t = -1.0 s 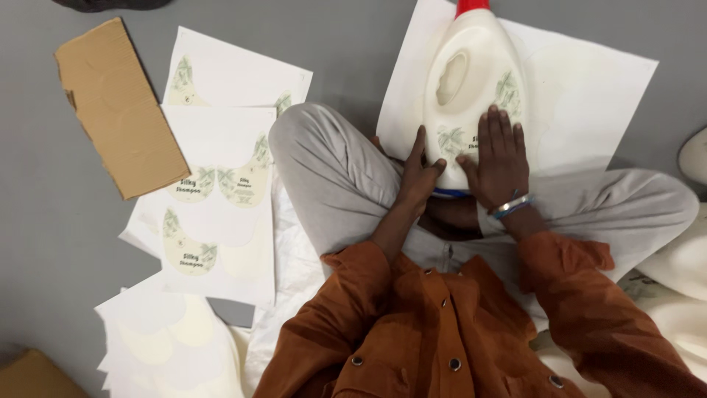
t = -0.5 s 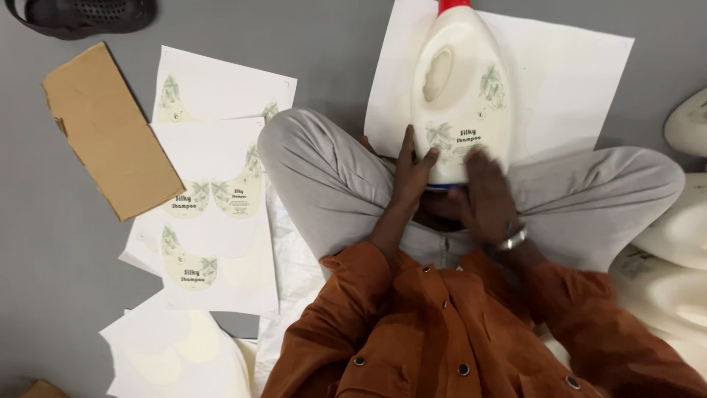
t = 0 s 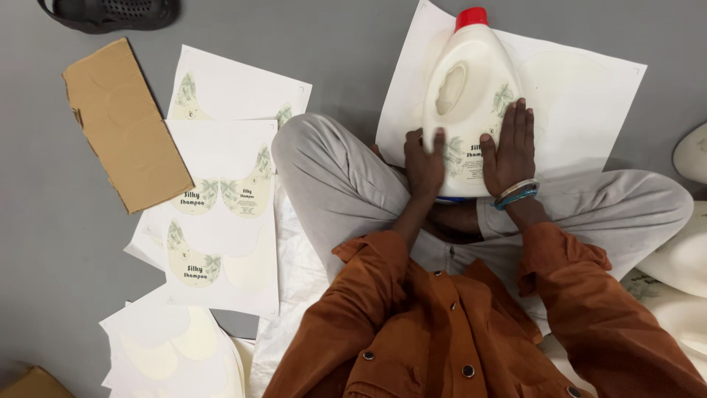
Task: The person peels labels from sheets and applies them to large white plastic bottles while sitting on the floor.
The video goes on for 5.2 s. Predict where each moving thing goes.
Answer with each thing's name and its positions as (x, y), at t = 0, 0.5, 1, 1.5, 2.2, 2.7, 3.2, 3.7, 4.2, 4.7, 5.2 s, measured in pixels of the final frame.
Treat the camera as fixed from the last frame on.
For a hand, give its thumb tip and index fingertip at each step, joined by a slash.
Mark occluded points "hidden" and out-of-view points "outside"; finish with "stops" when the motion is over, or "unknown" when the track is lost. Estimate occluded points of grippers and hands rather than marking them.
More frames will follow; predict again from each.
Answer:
white plastic bottle with red cap: (473, 111) (473, 108) (474, 101) (474, 113) (473, 107) (482, 94) (487, 85) (483, 89) (471, 128) stops
sheet of shampoo labels: (221, 216) (221, 216) (221, 216) (221, 216) (221, 216) (221, 216) (221, 216) (221, 216) (221, 216) (235, 205) (240, 208)
Silky Shampoo label: (192, 264) (192, 264) (192, 264) (192, 264) (192, 264) (192, 264) (192, 264) (192, 264) (192, 264) (192, 264) (187, 246)
left hand: (442, 131)/(425, 132) (435, 133)/(424, 134) (435, 131)/(429, 140) (434, 134)/(428, 139) (438, 133)/(430, 132) (420, 132)/(434, 126) (420, 133)/(427, 125) (407, 176)/(404, 161) (291, 254)/(253, 250) (259, 276)/(227, 289) (238, 271)/(234, 264)
right hand: (486, 135)/(515, 104) (465, 151)/(483, 112) (470, 203)/(480, 168) (471, 215)/(475, 179) (481, 95)/(515, 61) (440, 152)/(453, 113) (475, 66)/(485, 61) (535, 87)/(539, 84) (511, 124)/(507, 117) (275, 236)/(257, 236) (234, 247)/(228, 231)

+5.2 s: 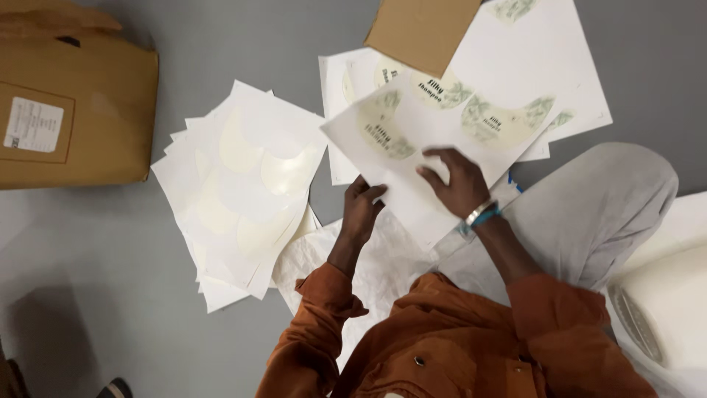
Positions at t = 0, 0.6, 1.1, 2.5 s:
sheet of shampoo labels: (431, 146) (458, 152) (459, 155) (427, 183)
Silky Shampoo label: (381, 130) (427, 108) (435, 107) (454, 100)
left hand: (383, 187)/(384, 179) (419, 170)/(422, 163) (423, 175)/(426, 175) (370, 204)/(368, 192)
right hand: (420, 174)/(427, 157) (421, 160)/(430, 149) (430, 157)/(441, 150) (495, 85)/(503, 83)

